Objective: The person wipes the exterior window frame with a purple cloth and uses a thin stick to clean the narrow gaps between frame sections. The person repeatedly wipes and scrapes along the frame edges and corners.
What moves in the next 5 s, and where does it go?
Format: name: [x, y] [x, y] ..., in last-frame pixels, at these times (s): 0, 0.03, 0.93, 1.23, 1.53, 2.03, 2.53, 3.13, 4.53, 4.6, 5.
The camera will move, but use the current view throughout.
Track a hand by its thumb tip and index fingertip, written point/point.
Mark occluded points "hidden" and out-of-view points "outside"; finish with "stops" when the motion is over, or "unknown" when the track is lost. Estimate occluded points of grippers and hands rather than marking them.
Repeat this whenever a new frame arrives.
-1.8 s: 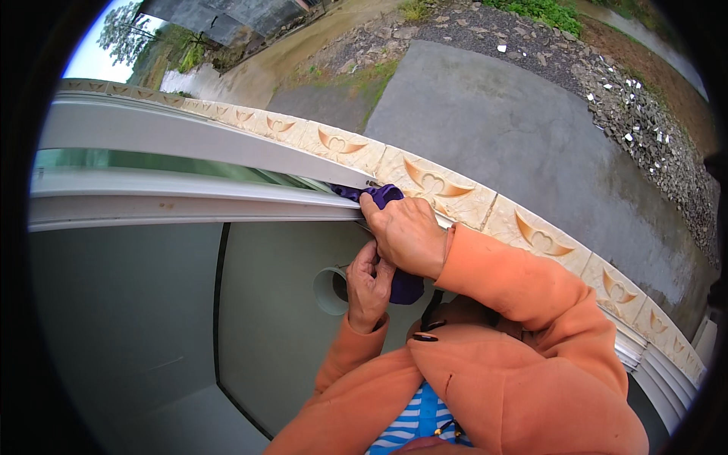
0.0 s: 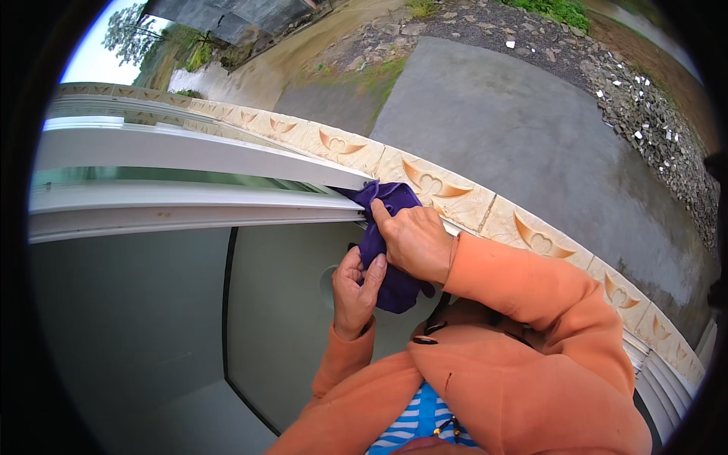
purple cloth: [384, 241] [380, 241] [468, 267] [454, 243] [450, 242] [465, 241] [467, 239] [455, 262] [415, 314] [415, 314] [416, 323]
thin brown stick: hidden hidden [455, 221] [405, 219] [397, 225] [392, 224] [367, 206] [447, 206] [497, 315] [498, 315] [501, 286]
left hand: [382, 256]/[383, 246] [380, 253]/[381, 240] [453, 273]/[457, 268] [439, 266]/[433, 269] [436, 262]/[429, 265] [433, 264]/[430, 262] [432, 266]/[430, 260] [420, 268]/[419, 264] [358, 335]/[367, 308] [359, 333]/[368, 307] [373, 345]/[384, 316]
right hand: [391, 240]/[392, 221] [388, 235]/[389, 218] [530, 274]/[505, 243] [451, 275]/[435, 236] [447, 279]/[429, 237] [421, 258]/[415, 237] [398, 240]/[382, 214] [501, 238]/[483, 219] [551, 334]/[535, 323] [549, 334]/[534, 324] [554, 327]/[535, 310]

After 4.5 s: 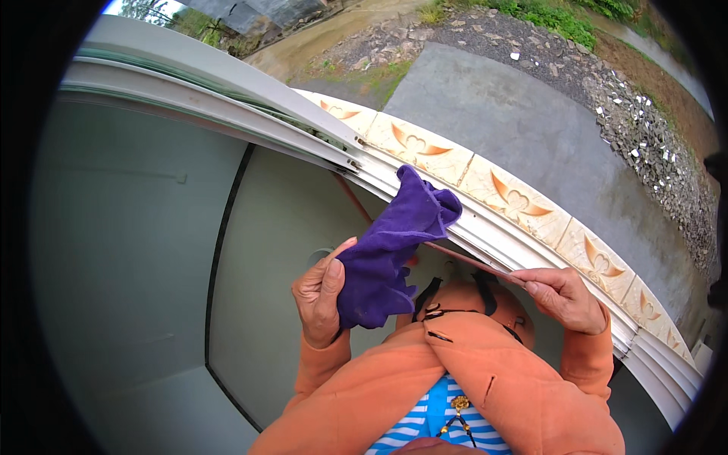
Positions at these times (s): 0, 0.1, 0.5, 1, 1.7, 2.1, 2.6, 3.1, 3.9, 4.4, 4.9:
purple cloth: [392, 248] [393, 248] [393, 253] [410, 249] [423, 240] [418, 230] [394, 203] [398, 189] [387, 204] [393, 183] [377, 194]
thin brown stick: [475, 263] [476, 263] [477, 230] [462, 246] [480, 249] [459, 211] [391, 177] [384, 172] [373, 165] [379, 160] hidden
left hand: [336, 263]/[347, 241] [338, 261]/[348, 240] [349, 269]/[363, 245] [376, 265]/[387, 240] [418, 295]/[439, 273] [393, 247]/[404, 224] [400, 226]/[384, 193] [395, 194]/[389, 174] [382, 205]/[375, 185] [407, 203]/[408, 171] [365, 195]/[359, 169]
right hand: [530, 284]/[514, 275] [529, 284]/[513, 277] [533, 274]/[513, 258] [507, 272]/[486, 268] [516, 271]/[491, 264] [487, 227]/[467, 223] [426, 224]/[402, 176] [415, 228]/[401, 195] [400, 190]/[390, 175] [423, 188]/[406, 177] [394, 188]/[390, 173]

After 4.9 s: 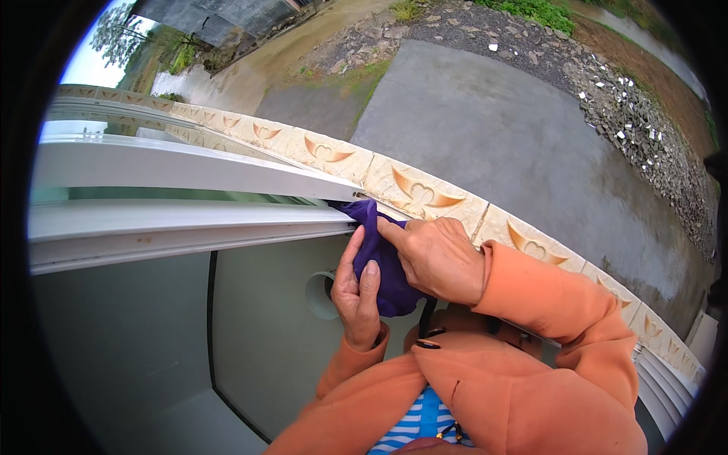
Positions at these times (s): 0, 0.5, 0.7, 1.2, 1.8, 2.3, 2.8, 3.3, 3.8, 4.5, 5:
purple cloth: [384, 259] [382, 262] [377, 236] [366, 268] [404, 257] [416, 260] [439, 275] [395, 267] [369, 260] stops
left hand: [372, 264]/[361, 230] [374, 275]/[370, 244] [367, 270]/[359, 237] [353, 263]/[342, 235] [431, 291]/[427, 262] [437, 308]/[447, 286] [468, 337]/[492, 325] [386, 288]/[386, 248] [367, 278]/[361, 237] [370, 276]/[359, 231] [370, 270]/[357, 230]
right hand: [404, 252]/[397, 234] [406, 271]/[395, 237] [375, 252]/[368, 221] [367, 243]/[362, 216] [440, 268]/[424, 236] [473, 280]/[444, 245] [482, 289]/[461, 268] [424, 250]/[397, 222] [391, 241]/[365, 209] [384, 237]/[378, 225] [374, 227]/[368, 221]

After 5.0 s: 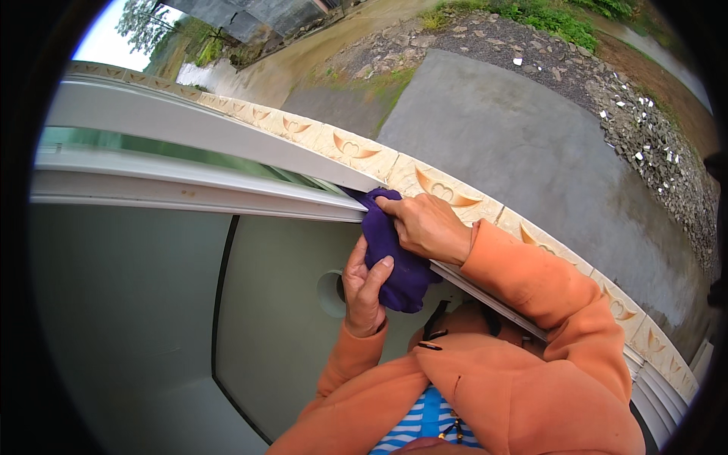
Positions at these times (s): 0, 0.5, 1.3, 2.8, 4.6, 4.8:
purple cloth: [392, 253] [397, 232] [384, 218] [416, 245] [390, 232] [401, 225]
thin brown stick: hidden hidden hidden hidden [416, 214] [445, 226]
left hand: [388, 260]/[378, 223] [399, 261]/[402, 244] [378, 231]/[379, 212] [445, 283]/[438, 255] [402, 244]/[389, 218] [422, 245]/[416, 230]
right hand: [394, 221]/[389, 215] [419, 252]/[426, 271] [389, 217]/[397, 228] [437, 239]/[437, 255] [423, 220]/[434, 243] [464, 234]/[477, 257]

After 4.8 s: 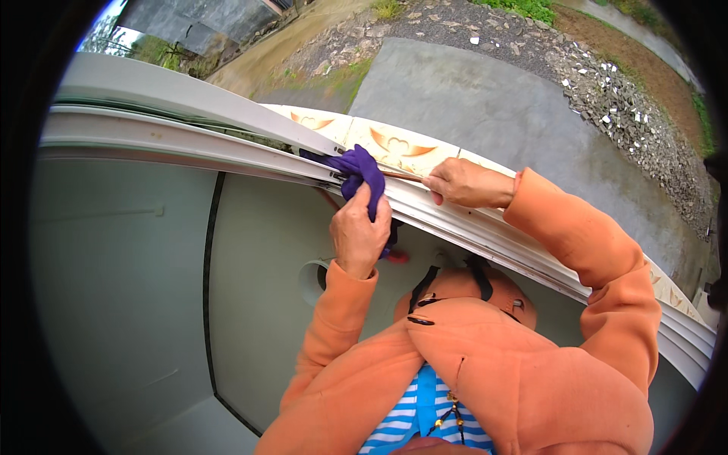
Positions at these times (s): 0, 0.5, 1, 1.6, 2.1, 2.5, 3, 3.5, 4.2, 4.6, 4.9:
purple cloth: [362, 182] [480, 222] [523, 246] [362, 94] [532, 214] [428, 171] [389, 132] [593, 297] [577, 286] [419, 230] [307, 199]
thin brown stick: [405, 177] [555, 253] [568, 273] [459, 113] [661, 212] [645, 209] [696, 286] [697, 299] [663, 223] [650, 226] [657, 230]
left hand: [385, 199]/[377, 185] [511, 275]/[509, 266] [519, 273]/[519, 247] [335, 123]/[328, 103] [546, 283]/[551, 270] [387, 178]/[385, 177] [367, 54]/[349, 22] [605, 337]/[625, 325] [560, 304]/[569, 301] [383, 212]/[393, 210] [266, 200]/[261, 186]
right hand: [425, 182]/[443, 205] [575, 263]/[575, 283] [584, 288]/[582, 300] [497, 148]/[498, 177] [654, 264]/[642, 275] [638, 262]/[626, 273] [667, 327]/[653, 327] [663, 339]/[650, 339] [645, 282]/[632, 290] [636, 286]/[624, 293] [639, 292]/[626, 297]

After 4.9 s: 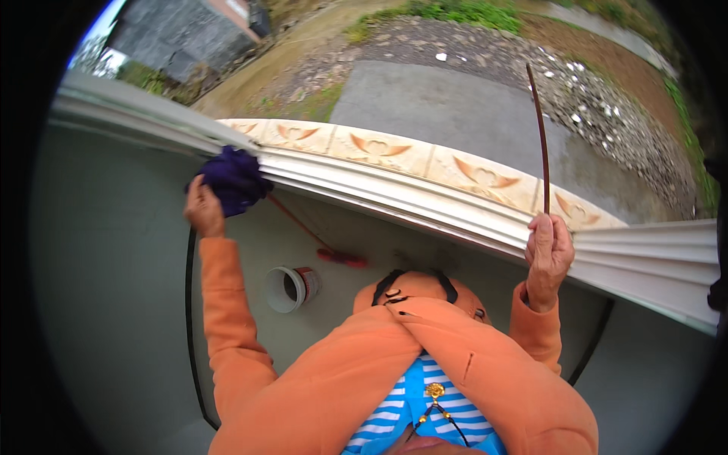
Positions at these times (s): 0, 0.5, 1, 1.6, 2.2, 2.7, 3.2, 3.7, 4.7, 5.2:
purple cloth: [233, 182] [354, 199] [418, 219] [550, 339] [487, 266] [487, 257] [411, 240] [464, 245] [294, 194] [259, 183]
thin brown stick: [544, 142] [591, 183] [476, 262] [519, 277] [560, 291] [544, 269] [500, 240] [507, 250] [302, 180] [283, 177]
left hand: [204, 182]/[201, 173] [269, 140]/[273, 127] [422, 178]/[434, 179] [524, 367]/[539, 356] [495, 297]/[513, 274] [484, 285]/[497, 265] [445, 269]/[455, 245] [453, 265]/[461, 244] [287, 196]/[282, 180] [268, 190]/[265, 176]
right hand: [545, 217]/[532, 227] [580, 277]/[571, 268] [520, 295]/[520, 293] [562, 340]/[561, 337] [571, 298]/[574, 299] [558, 281]/[557, 273] [515, 245]/[512, 239] [523, 258]/[515, 248] [319, 187]/[318, 185] [292, 182]/[298, 178]

